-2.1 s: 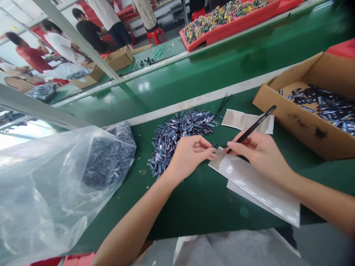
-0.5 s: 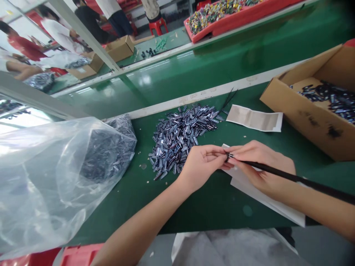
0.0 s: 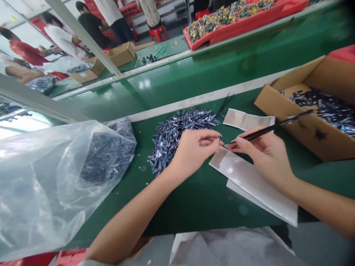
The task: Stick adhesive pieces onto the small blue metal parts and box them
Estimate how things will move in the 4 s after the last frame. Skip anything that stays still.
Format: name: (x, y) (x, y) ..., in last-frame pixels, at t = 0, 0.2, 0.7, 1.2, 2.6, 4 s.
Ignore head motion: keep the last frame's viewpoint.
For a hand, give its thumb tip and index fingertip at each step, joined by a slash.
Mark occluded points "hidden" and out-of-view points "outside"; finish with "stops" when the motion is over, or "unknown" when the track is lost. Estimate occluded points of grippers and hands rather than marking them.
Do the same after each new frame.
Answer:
black tweezers: (263, 132) (242, 140) (239, 137) (235, 138) (249, 132) (265, 174)
right hand: (236, 140)/(239, 140) (226, 144)/(229, 146) (221, 152)/(226, 154) (220, 154)/(223, 158) (225, 146)/(229, 151) (230, 167)/(230, 167)

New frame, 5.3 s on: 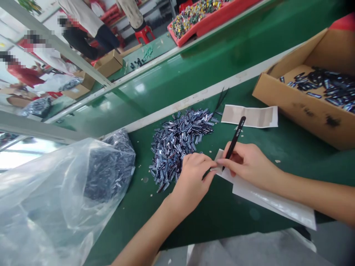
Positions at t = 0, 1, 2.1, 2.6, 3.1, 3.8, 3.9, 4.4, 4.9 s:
black tweezers: (235, 141) (253, 129) (253, 135) (274, 158) (256, 128) (249, 122) (250, 121) stops
small blue metal part: hidden (206, 153) (224, 162) (222, 164) hidden hidden hidden hidden hidden
left hand: (214, 169)/(218, 169) (207, 157)/(208, 155) (229, 168)/(226, 161) (226, 164)/(227, 157) unknown
right hand: (219, 161)/(223, 163) (225, 149)/(232, 153) (225, 153)/(230, 158) (231, 165)/(232, 166) (228, 144)/(234, 145) (228, 139)/(235, 142) stops

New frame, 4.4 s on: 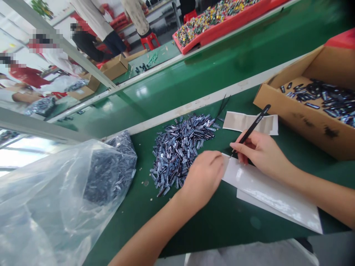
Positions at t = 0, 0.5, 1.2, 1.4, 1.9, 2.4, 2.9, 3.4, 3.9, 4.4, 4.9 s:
black tweezers: (251, 129) (253, 128) (253, 134) (252, 136) (256, 136) (283, 172) (244, 146) (252, 132) (249, 131) (251, 130) (253, 131)
left hand: (221, 163)/(223, 160) (202, 146)/(204, 148) (239, 174)/(233, 172) (241, 177)/(235, 173) (240, 176)/(235, 171) (236, 169)/(235, 169) (295, 67)/(267, 110) (224, 163)/(229, 162) (225, 169)/(231, 166) (198, 146)/(198, 146) (202, 147)/(202, 149)
right hand: (230, 143)/(237, 148) (231, 144)/(238, 148) (231, 155)/(238, 156) (229, 158)/(237, 160) (230, 157)/(238, 161) (238, 169)/(240, 175) (230, 148)/(236, 153) (230, 145)/(237, 148) stops

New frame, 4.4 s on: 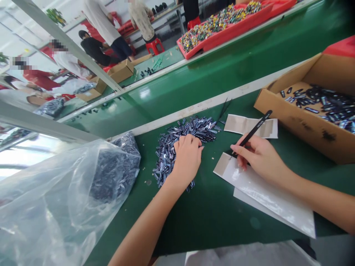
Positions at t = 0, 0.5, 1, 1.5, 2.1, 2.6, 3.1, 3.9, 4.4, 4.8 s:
black tweezers: (251, 133) (253, 133) (255, 132) (249, 141) (252, 145) (277, 173) (245, 146) (248, 136) (251, 134) (251, 134)
small blue metal part: hidden hidden (221, 164) (227, 171) (227, 171) (226, 173) (346, 57) hidden hidden hidden
left hand: (200, 147)/(200, 147) (204, 149)/(204, 151) (222, 162)/(220, 162) (240, 179)/(233, 177) (241, 181)/(236, 176) (233, 173)/(235, 175) (329, 40)/(306, 106) (225, 170)/(231, 167) (194, 153)/(200, 153) (198, 154)/(198, 157)
right hand: (231, 145)/(238, 149) (231, 146)/(237, 150) (233, 145)/(239, 149) (228, 158)/(234, 162) (227, 163)/(232, 167) (236, 173)/(238, 175) (231, 150)/(236, 152) stops

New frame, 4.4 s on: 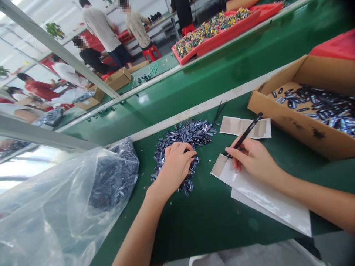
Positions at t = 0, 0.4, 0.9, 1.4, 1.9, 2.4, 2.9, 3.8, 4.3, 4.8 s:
black tweezers: (245, 135) (245, 135) (249, 135) (251, 138) (251, 140) (276, 171) (240, 143) (241, 139) (245, 138) (249, 138)
small blue metal part: hidden (198, 158) (216, 162) (223, 165) (223, 165) (222, 167) hidden hidden hidden hidden
small blue metal part: hidden hidden (225, 173) (225, 173) (225, 173) (225, 173) (225, 173) (229, 172) (230, 174) (221, 166)
left hand: (191, 157)/(197, 156) (195, 158)/(196, 160) (216, 162)/(213, 159) (227, 170)/(225, 168) (229, 171)/(225, 169) (228, 167)/(225, 167) unknown
right hand: (226, 148)/(233, 152) (226, 149)/(233, 153) (227, 147)/(232, 151) (226, 153)/(232, 156) (226, 155)/(230, 158) (231, 170)/(230, 170) (226, 149)/(234, 152) (225, 151)/(230, 155) (226, 149)/(231, 152) (227, 153)/(233, 156)

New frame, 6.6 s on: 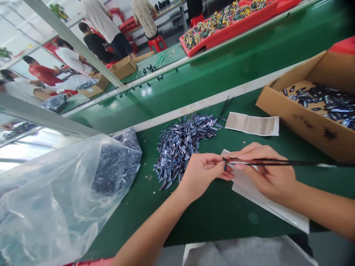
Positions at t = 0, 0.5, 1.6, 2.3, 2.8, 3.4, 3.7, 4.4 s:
black tweezers: (280, 162) (244, 141) (251, 134) (255, 136) (261, 142) (266, 133) (243, 143) (244, 137)
small blue metal part: hidden hidden (202, 155) (226, 161) (226, 161) (225, 139) hidden hidden
right hand: (237, 164)/(239, 162) (229, 147)/(236, 152) (228, 147)/(235, 152) (229, 152)/(235, 155) (230, 156)/(233, 159) (237, 143)/(240, 144) (228, 147)/(235, 151) (226, 150)/(232, 155)

